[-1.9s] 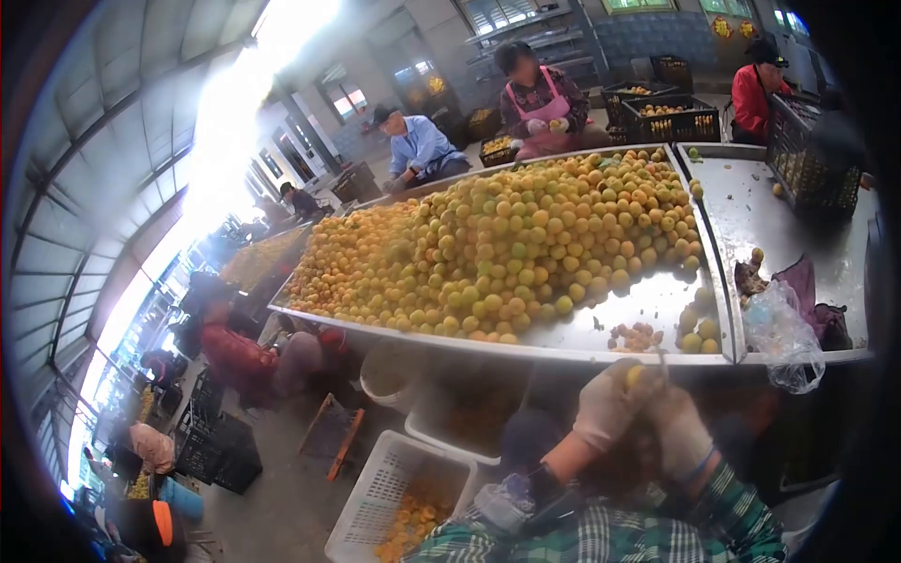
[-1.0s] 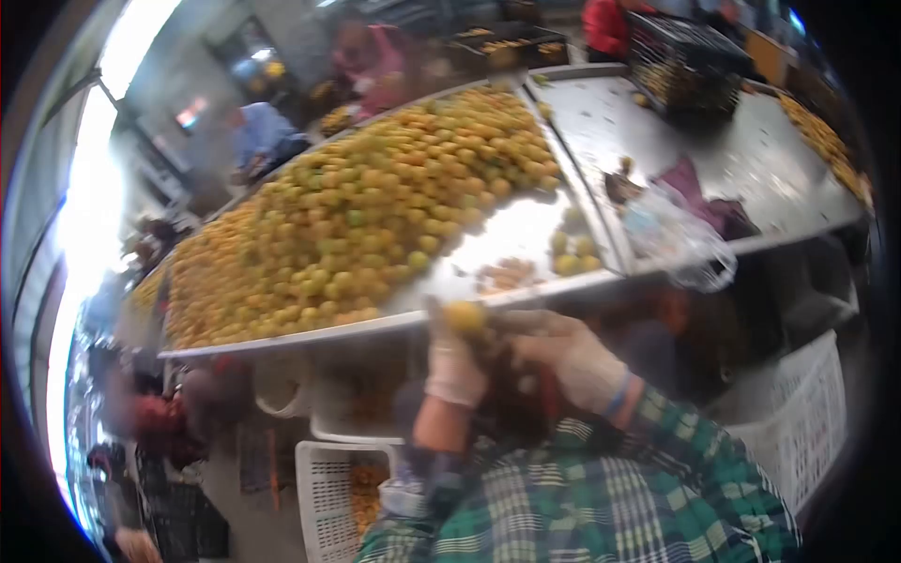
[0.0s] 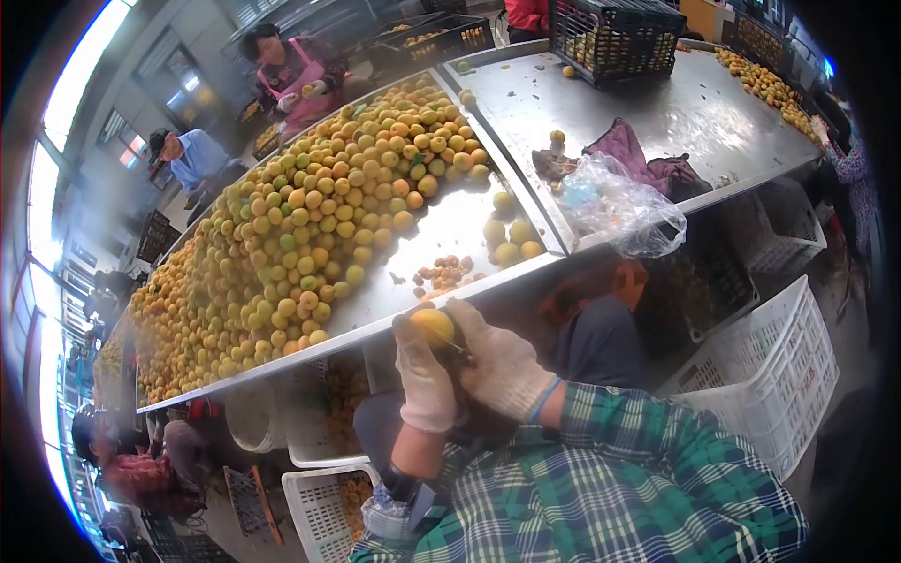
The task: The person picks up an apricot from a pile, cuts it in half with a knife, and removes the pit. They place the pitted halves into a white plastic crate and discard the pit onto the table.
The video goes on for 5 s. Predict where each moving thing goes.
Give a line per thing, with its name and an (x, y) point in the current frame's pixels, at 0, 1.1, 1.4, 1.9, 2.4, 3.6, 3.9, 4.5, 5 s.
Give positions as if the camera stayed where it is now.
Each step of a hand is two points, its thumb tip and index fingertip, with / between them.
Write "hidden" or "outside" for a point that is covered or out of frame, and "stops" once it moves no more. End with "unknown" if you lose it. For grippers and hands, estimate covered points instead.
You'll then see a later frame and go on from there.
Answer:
yellow apricot: (432, 328) (466, 334) (460, 364) (461, 369) (421, 335) (451, 356) (458, 362) (468, 380) (469, 377)
red-handled knife: (462, 352) hidden hidden hidden (468, 342) (514, 258) (514, 233) (480, 252) (516, 238)
left hand: (398, 324)/(434, 309) (495, 342)/(470, 332) (488, 377)/(465, 353) (470, 394)/(458, 359) (425, 346)/(428, 334) (418, 327)/(451, 321) (414, 327)/(474, 340) (437, 330)/(468, 343) (443, 336)/(472, 349)
right hand: (459, 360)/(458, 304) (468, 351)/(477, 339) (461, 383)/(462, 364) (460, 405)/(445, 381) (449, 355)/(447, 319) (491, 238)/(489, 265) (469, 222)/(470, 242) (429, 275)/(438, 294) (495, 224)/(489, 258)

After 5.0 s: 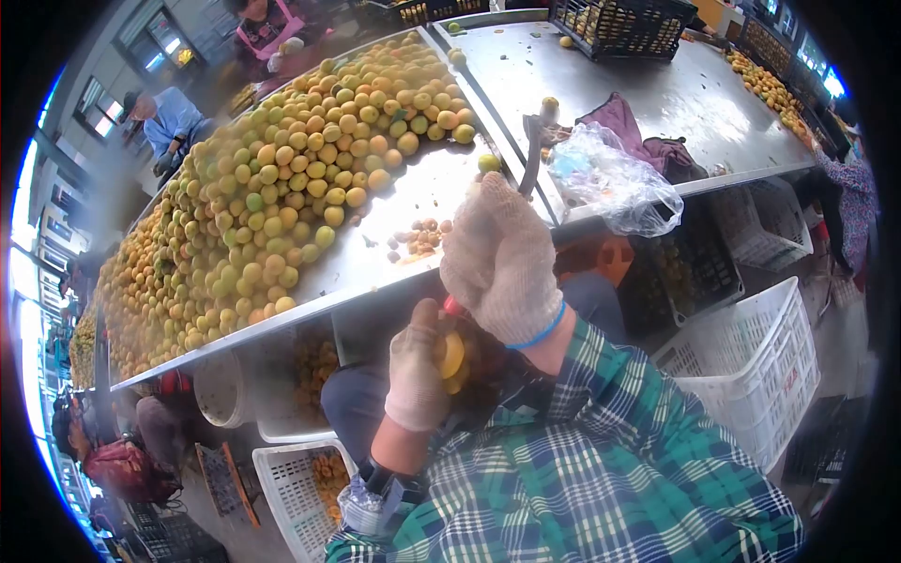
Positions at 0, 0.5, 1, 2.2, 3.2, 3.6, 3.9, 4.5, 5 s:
yellow apricot: (452, 358) (471, 373) (465, 369) (455, 364) (458, 358) (417, 334) (403, 338) (369, 335) (281, 450)
red-handled knife: (518, 200) (485, 215) (505, 215) (512, 232) (501, 251) (456, 272) (413, 336) (469, 294) (477, 313)
left hand: (423, 309)/(455, 325) (485, 377)/(461, 321) (446, 316)/(470, 318) (417, 326)/(468, 332) (430, 308)/(460, 321) (382, 297)/(416, 305) (372, 305)/(403, 303) (331, 309)/(369, 308) (267, 449)/(268, 434)
right hand: (495, 181)/(485, 221) (447, 219)/(441, 250) (478, 199)/(477, 246) (470, 221)/(472, 267) (493, 209)/(503, 245) (430, 285)/(429, 273) (407, 346)/(405, 325) (443, 240)/(446, 242) (468, 270)/(458, 286)

